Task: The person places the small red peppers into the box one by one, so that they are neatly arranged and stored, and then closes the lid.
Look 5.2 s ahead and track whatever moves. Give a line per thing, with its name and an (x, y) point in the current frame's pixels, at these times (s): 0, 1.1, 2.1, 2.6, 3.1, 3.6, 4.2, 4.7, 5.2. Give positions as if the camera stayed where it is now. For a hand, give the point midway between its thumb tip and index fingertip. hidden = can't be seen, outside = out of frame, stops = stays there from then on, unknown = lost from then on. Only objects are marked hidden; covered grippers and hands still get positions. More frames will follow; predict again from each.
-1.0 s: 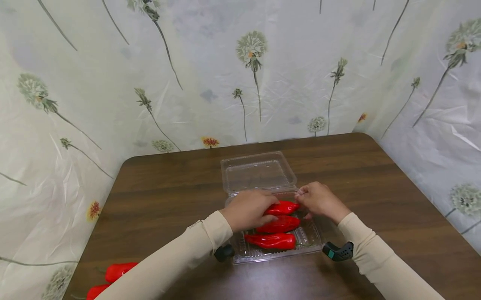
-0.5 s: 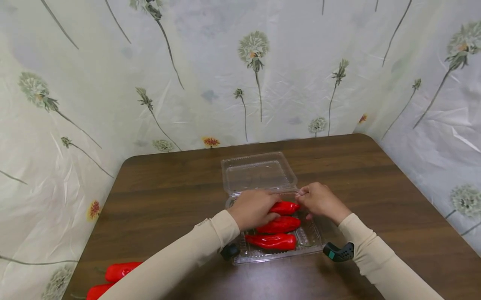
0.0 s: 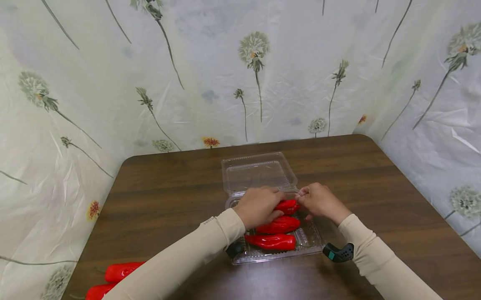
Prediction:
left hand: (291, 205) (293, 204) (277, 199) (254, 198) (223, 202) (192, 218) (174, 247) (158, 258) (157, 261)

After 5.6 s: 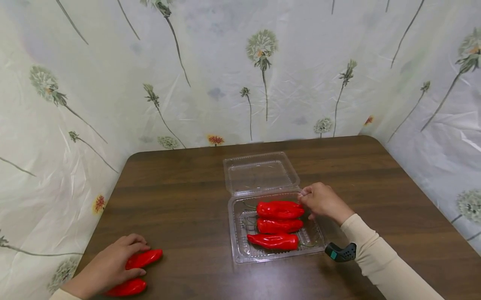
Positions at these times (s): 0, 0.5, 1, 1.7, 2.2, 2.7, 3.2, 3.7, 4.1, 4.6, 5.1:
small red pepper: (141, 260) (140, 255) (144, 250) (169, 236) (192, 227) (220, 221) (247, 219) (263, 219) (272, 221) (279, 222) (284, 224)
left hand: (161, 257) (161, 253) (168, 249) (190, 235) (213, 229) (236, 222) (260, 219) (276, 221) (286, 224) (292, 225) (294, 225)

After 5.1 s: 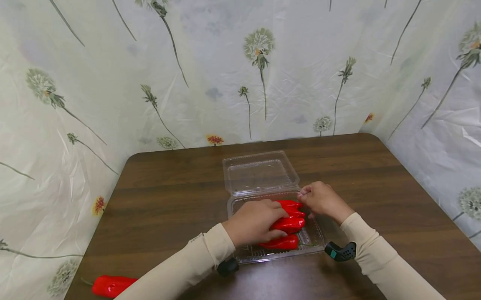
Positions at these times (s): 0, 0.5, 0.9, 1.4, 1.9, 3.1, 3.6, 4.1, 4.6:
left hand: (294, 225) (296, 227) (296, 226) (288, 223) (274, 221) (219, 225) (191, 237) (170, 257) (153, 276)

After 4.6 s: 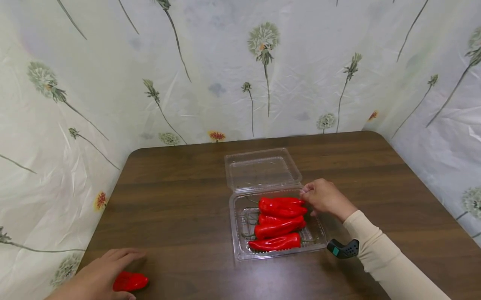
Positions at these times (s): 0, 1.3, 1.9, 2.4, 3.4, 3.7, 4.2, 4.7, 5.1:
small red pepper: (127, 282) (139, 266) (154, 253) (182, 240) (265, 232) (281, 233) (292, 235) (298, 239) (298, 238)
left hand: (155, 272) (161, 263) (176, 251) (202, 237) (280, 230) (290, 232) (302, 234) (309, 235) (310, 236)

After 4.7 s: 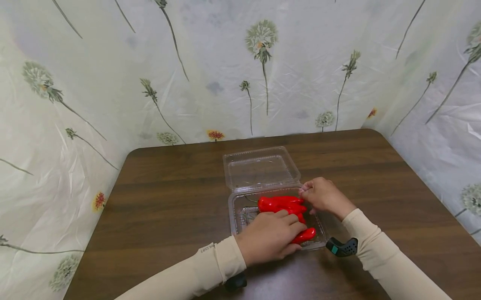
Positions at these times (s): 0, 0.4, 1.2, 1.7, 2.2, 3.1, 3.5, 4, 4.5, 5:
small red pepper: (298, 238) (297, 238) (284, 242) (273, 246) stops
left hand: (308, 234) (309, 235) (296, 225) (266, 194) (237, 170) (240, 175) stops
right hand: (306, 194) (306, 194) (305, 195) (305, 196) (306, 195) (305, 195) (304, 192) (311, 166) (304, 162) (298, 167)

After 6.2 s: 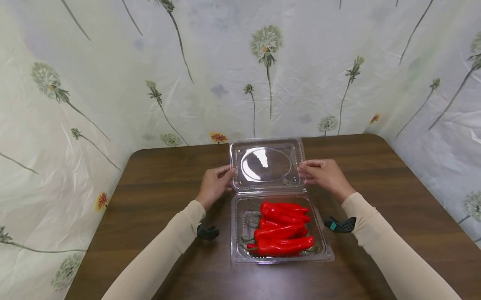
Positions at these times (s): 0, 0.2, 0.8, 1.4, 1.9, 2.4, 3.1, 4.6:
clear plastic clamshell box: (279, 226) (278, 228) (276, 232) (273, 236) (273, 237) (273, 238) (275, 237) (271, 234)
left hand: (245, 167) (245, 168) (241, 171) (238, 178) (236, 186) (233, 199) (233, 218) (233, 264)
right hand: (306, 166) (307, 166) (309, 170) (311, 177) (315, 185) (320, 200) (321, 215) (321, 218)

